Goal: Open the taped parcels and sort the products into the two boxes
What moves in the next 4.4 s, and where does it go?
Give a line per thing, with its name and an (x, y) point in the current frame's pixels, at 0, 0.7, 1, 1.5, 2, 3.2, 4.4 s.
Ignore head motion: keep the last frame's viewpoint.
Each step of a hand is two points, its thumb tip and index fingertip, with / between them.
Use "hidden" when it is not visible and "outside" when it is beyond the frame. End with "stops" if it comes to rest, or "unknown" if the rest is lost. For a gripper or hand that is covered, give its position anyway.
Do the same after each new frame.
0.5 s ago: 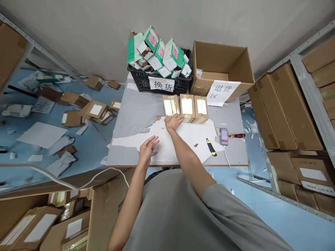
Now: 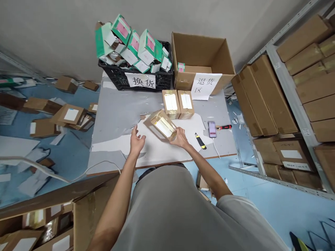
taped cardboard parcel: (161, 126) (169, 148) (172, 144) (170, 144) (170, 143) (178, 144) (156, 145)
left hand: (145, 136)/(140, 125) (157, 155)/(156, 145) (157, 147)/(156, 146) (156, 153)/(155, 152) (157, 147)/(155, 145) (177, 153)/(177, 150) unknown
right hand: (171, 142)/(172, 132) (178, 154)/(180, 145) (182, 145)/(182, 144) (186, 148)/(184, 149) (183, 145)/(183, 143) (193, 144)/(192, 145) (157, 148)/(159, 149)

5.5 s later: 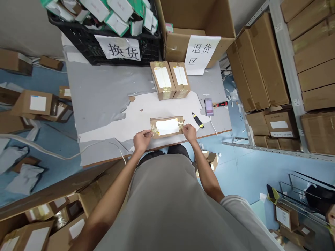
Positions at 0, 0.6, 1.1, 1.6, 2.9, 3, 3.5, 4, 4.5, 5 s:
taped cardboard parcel: (163, 79) (163, 79) (162, 78) (177, 78) stops
taped cardboard parcel: (180, 79) (180, 79) (186, 78) (192, 78) stops
black and yellow utility knife: (198, 121) (198, 121) (198, 121) (198, 121) (167, 125) (168, 125) (166, 124) (164, 124) (195, 119) (191, 122)
left hand: (152, 133)/(152, 132) (151, 107)/(145, 106) (158, 90)/(156, 89) (173, 89)/(166, 87) (161, 128)/(160, 125) (161, 127)/(160, 125) (161, 129)/(161, 124) (162, 127)/(159, 124) (160, 129)/(158, 125) (161, 128)/(157, 126)
right hand: (184, 128)/(182, 128) (184, 106)/(187, 103) unknown

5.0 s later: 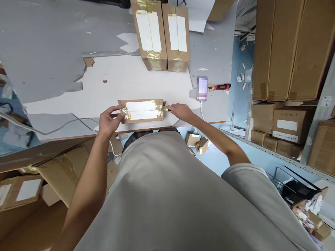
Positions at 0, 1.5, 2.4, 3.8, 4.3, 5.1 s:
black and yellow utility knife: (171, 109) (161, 110) (131, 121) (126, 121) (139, 122) (158, 123)
left hand: (126, 113)/(123, 108) (127, 106)/(129, 102) (135, 107)/(133, 103) (133, 106)/(133, 103) (131, 107)/(132, 104) (128, 105)/(129, 103)
right hand: (170, 111)/(168, 109) (161, 111)/(162, 103) (130, 122)/(136, 122) (129, 122)/(130, 120) unknown

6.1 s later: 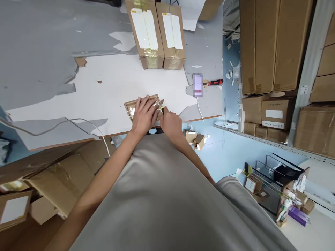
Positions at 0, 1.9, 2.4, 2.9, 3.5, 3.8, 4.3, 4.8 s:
taped cardboard parcel: (143, 111) (146, 112) (136, 114) (134, 116) (151, 111) (151, 111) (152, 112) (154, 112)
black and yellow utility knife: (163, 112) (165, 114) (174, 111) (168, 110) (160, 110) (146, 113) (151, 112) (187, 108)
left hand: (158, 110)/(161, 107) (160, 111)/(163, 107) (147, 115)/(148, 108) (126, 121)/(123, 116) (137, 117)/(136, 110) stops
right hand: (163, 114)/(164, 110) (166, 120)/(164, 119) (172, 114)/(169, 114) unknown

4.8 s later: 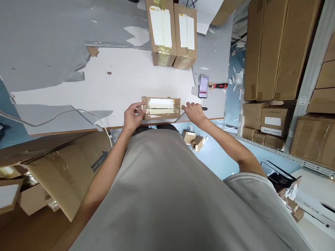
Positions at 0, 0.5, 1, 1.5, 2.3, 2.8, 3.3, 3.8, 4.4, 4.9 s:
taped cardboard parcel: (161, 108) (156, 108) (154, 106) (160, 105) (162, 104) (163, 106) (163, 107) (162, 107) (160, 106) (160, 105)
black and yellow utility knife: (193, 107) (182, 111) (180, 104) (174, 103) (154, 113) (152, 114) (153, 118) (154, 121) (178, 110) (177, 110)
left hand: (145, 111)/(145, 104) (139, 108)/(137, 103) (136, 108)/(133, 103) (143, 97)/(141, 92) (151, 100)/(151, 97) (150, 101)/(150, 99) (149, 102)/(149, 100) (148, 102)/(146, 98) (151, 109)/(145, 97) (149, 107)/(145, 95)
right hand: (189, 110)/(184, 109) (181, 110)/(178, 109) (177, 103)/(173, 99) (174, 105)/(171, 97) (152, 114)/(154, 112) (154, 118)/(155, 117) unknown

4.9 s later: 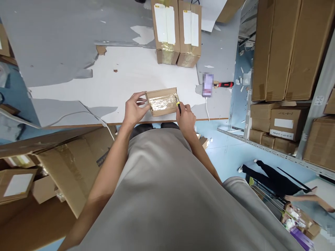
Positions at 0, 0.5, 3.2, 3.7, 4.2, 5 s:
black and yellow utility knife: (179, 107) (155, 110) (152, 113) (184, 110) (180, 103) (181, 109)
left hand: (151, 103)/(148, 92) (150, 98)/(148, 95) (147, 96)/(146, 96) (174, 101)/(177, 97) stops
right hand: (178, 108)/(179, 103) (154, 111)/(155, 110) (158, 119)/(156, 114) (184, 111)/(184, 105) (182, 107)/(181, 104) (184, 113)/(182, 112)

